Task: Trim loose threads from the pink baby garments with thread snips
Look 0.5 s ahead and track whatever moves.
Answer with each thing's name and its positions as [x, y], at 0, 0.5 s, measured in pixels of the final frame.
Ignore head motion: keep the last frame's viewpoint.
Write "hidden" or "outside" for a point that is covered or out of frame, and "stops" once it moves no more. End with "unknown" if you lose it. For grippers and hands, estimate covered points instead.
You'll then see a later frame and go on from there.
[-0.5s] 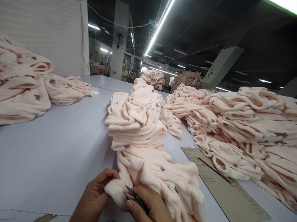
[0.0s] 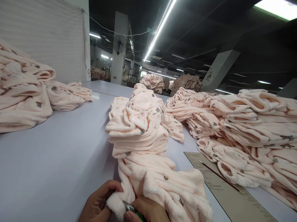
green thread snips: [141, 206] [143, 200]

